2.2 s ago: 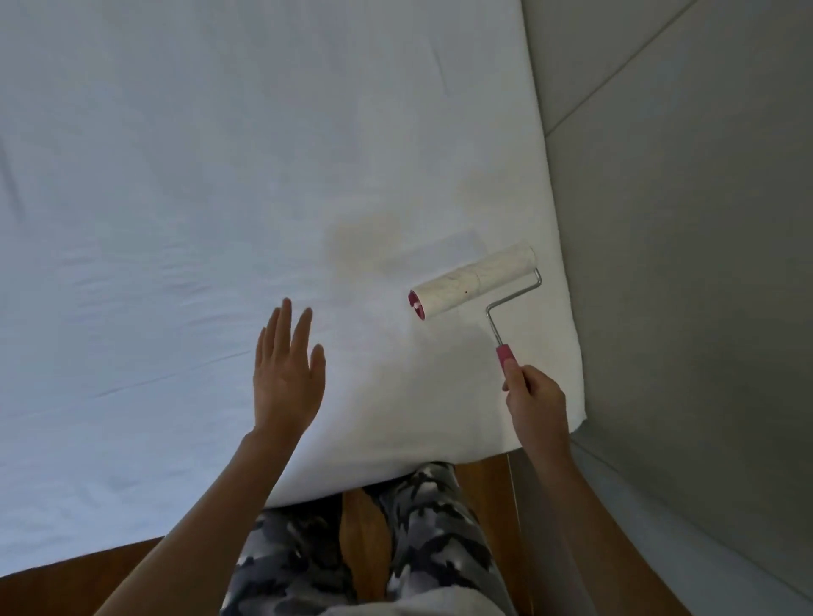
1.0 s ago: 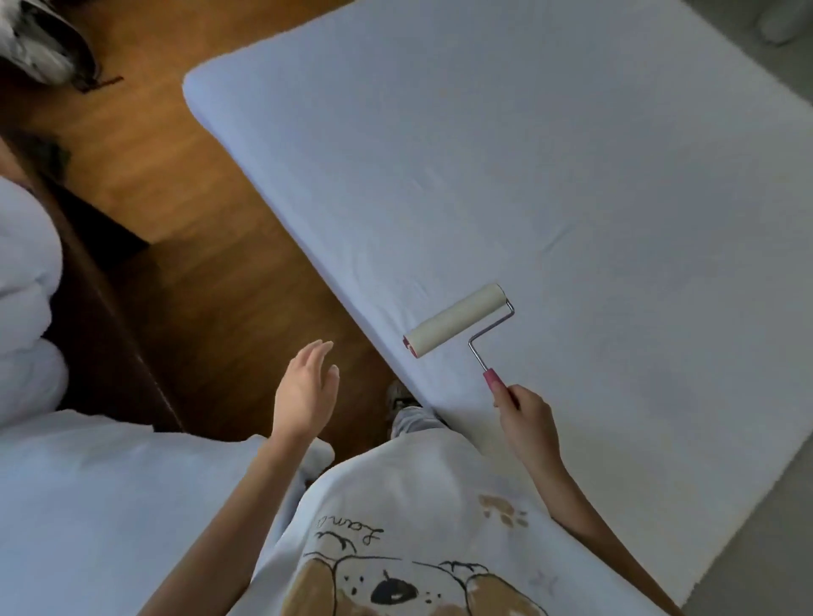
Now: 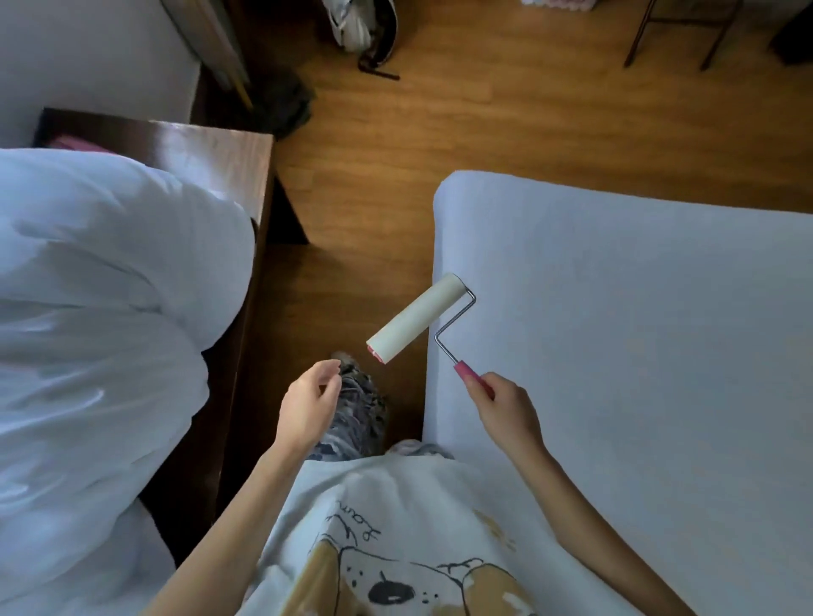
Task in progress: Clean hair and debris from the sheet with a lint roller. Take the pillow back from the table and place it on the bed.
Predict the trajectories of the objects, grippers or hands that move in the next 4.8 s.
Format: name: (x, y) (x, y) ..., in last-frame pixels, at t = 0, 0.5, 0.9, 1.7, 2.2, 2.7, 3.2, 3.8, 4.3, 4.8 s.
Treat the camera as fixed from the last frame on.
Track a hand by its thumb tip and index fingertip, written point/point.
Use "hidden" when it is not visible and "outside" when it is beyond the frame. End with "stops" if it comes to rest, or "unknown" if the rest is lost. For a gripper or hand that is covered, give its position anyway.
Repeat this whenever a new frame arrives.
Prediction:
lint roller with pink handle: (418, 319) (381, 56) outside outside outside outside outside outside (55, 100) (51, 92)
pink roller cover: (79, 145) (79, 145) (79, 145) (90, 150) outside outside outside outside (15, 108) (4, 88)
left hand: (336, 373)/(339, 361) (291, 178)/(296, 174) (208, 69)/(208, 67) (112, 144)/(60, 164) outside outside outside (33, 69)/outside (61, 133)/(13, 134) (68, 135)/(7, 126)
right hand: (464, 369)/(489, 407) (435, 145)/(460, 172) outside outside outside outside outside (72, 53)/(99, 49) (109, 131)/(126, 136) (113, 122)/(119, 128)

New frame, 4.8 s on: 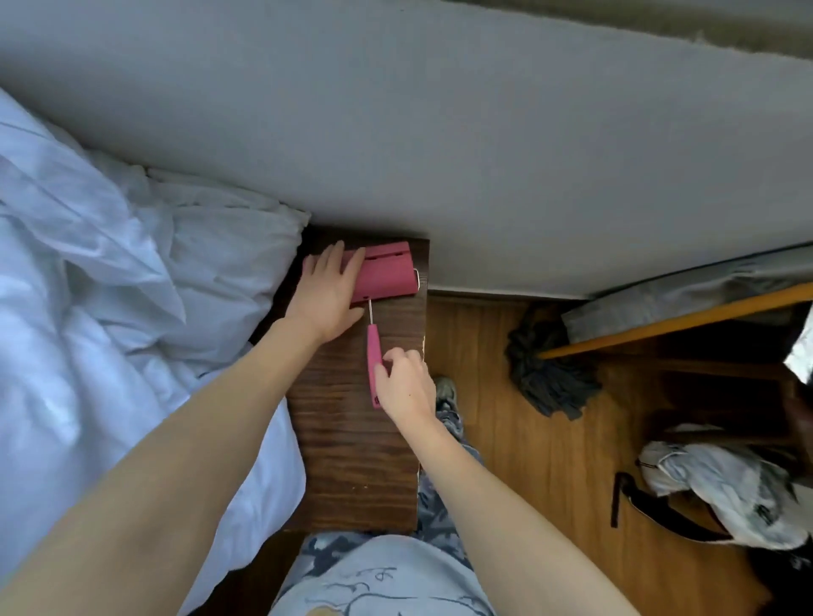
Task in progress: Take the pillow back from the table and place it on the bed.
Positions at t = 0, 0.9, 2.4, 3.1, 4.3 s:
lint roller with pink handle: (372, 333) (329, 544) hidden hidden hidden
pink roller cover: (373, 273) (311, 485) hidden hidden hidden
left hand: (359, 308)/(357, 246) outside outside outside outside
right hand: (380, 361)/(386, 354) outside outside outside unknown

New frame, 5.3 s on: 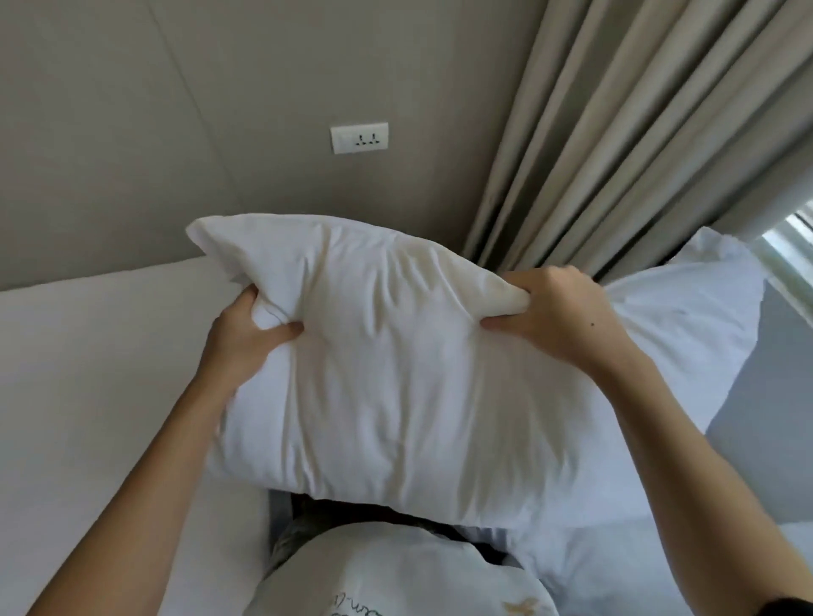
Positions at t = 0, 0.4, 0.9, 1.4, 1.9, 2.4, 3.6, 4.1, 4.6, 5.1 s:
white pillow: (457, 381) (162, 308) (3, 253) (14, 262) (46, 286) (36, 295) (22, 294) (22, 294) (22, 294) (45, 293)
left hand: (308, 324)/(280, 287) (17, 297)/outside outside (59, 295)/(20, 322) (77, 311)/(86, 329) (48, 317)/(71, 348) outside outside (124, 324)/(131, 349) (198, 333)/(190, 350)
right hand: (483, 321)/(503, 319) (200, 259)/(212, 248) (20, 203)/(27, 195) (52, 243)/(36, 222) (56, 259)/(47, 244) (52, 256)/(38, 233) outside outside (84, 254)/(69, 246) (177, 225)/(162, 215)

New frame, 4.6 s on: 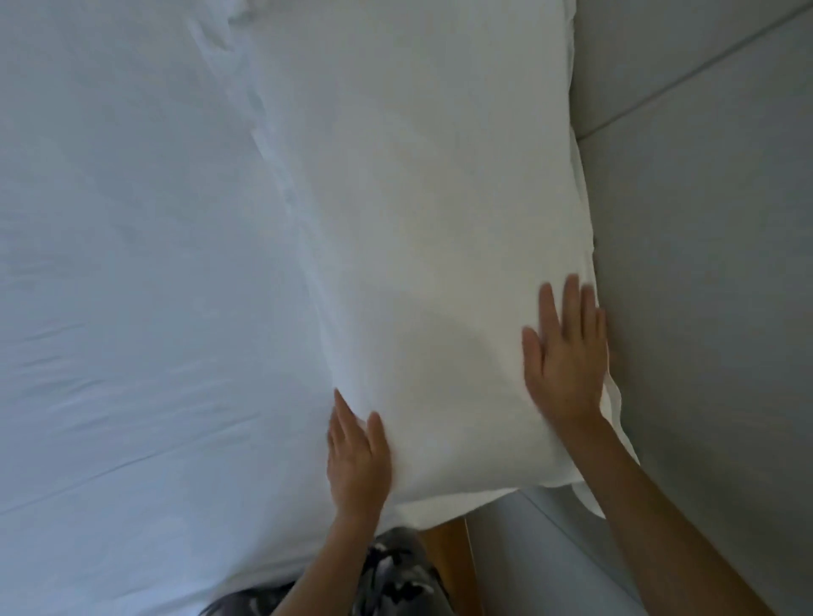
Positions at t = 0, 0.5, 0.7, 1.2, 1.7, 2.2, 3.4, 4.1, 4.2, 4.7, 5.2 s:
white pillow: (432, 241) (440, 261) (440, 268) (447, 301) (442, 285) (442, 285) (442, 285) hidden hidden hidden hidden
left hand: (371, 416)/(333, 392) (365, 499)/(339, 466) (361, 494)/(352, 490) (338, 515)/(331, 498) (380, 453)/(347, 422) (390, 526)/(353, 481) unknown
right hand: (530, 324)/(549, 283) (595, 494)/(621, 459) (609, 491)/(618, 488) (756, 491)/(732, 483) (468, 434)/(476, 382) (580, 496)/(605, 452) unknown

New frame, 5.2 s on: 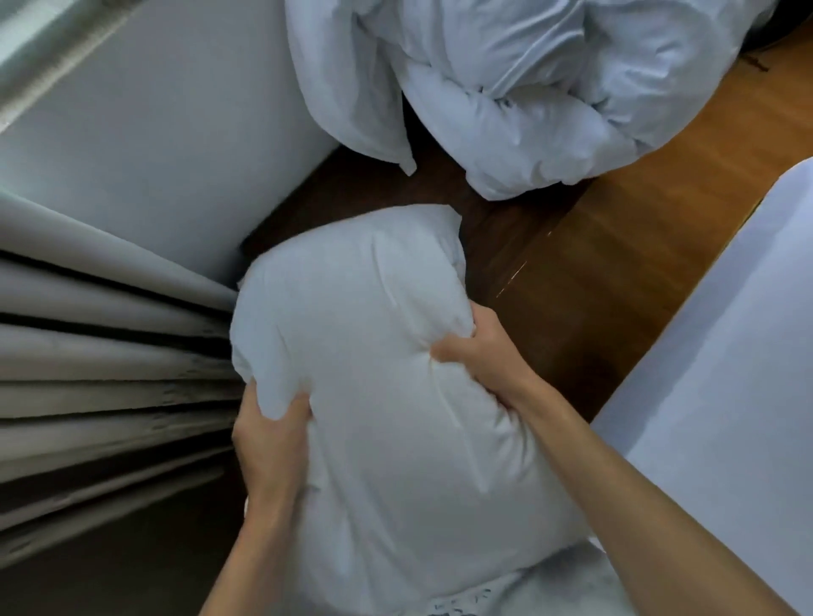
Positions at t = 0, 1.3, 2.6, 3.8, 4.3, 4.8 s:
white pillow: (387, 413) outside outside outside outside outside
left hand: (305, 388)/(287, 373) outside outside outside outside outside
right hand: (432, 355)/(419, 318) outside outside outside outside outside

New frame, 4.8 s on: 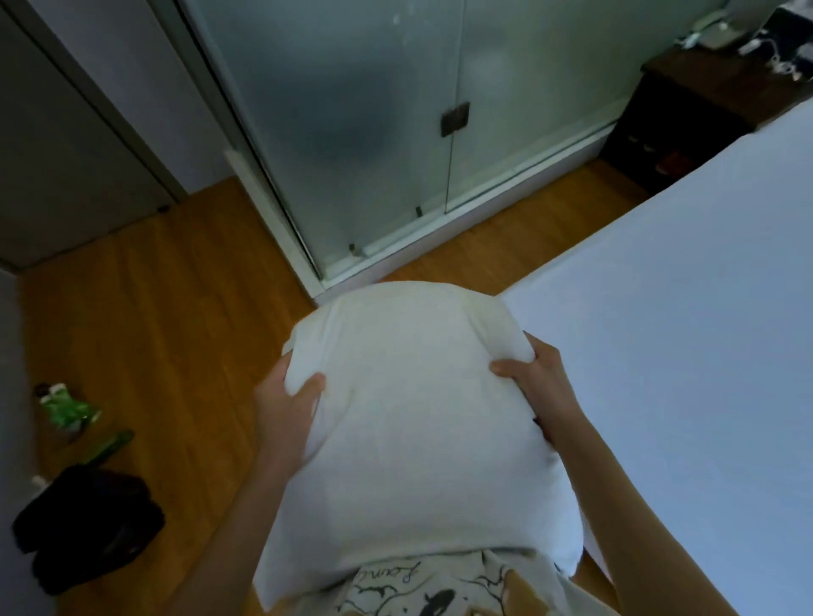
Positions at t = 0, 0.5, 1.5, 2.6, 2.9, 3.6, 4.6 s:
white pillow: (413, 425) (449, 160) outside outside outside outside outside
left hand: (321, 368)/(300, 344) (407, 125)/(408, 115) outside outside outside outside outside
right hand: (494, 367)/(489, 342) (508, 146)/(517, 138) outside outside outside outside outside

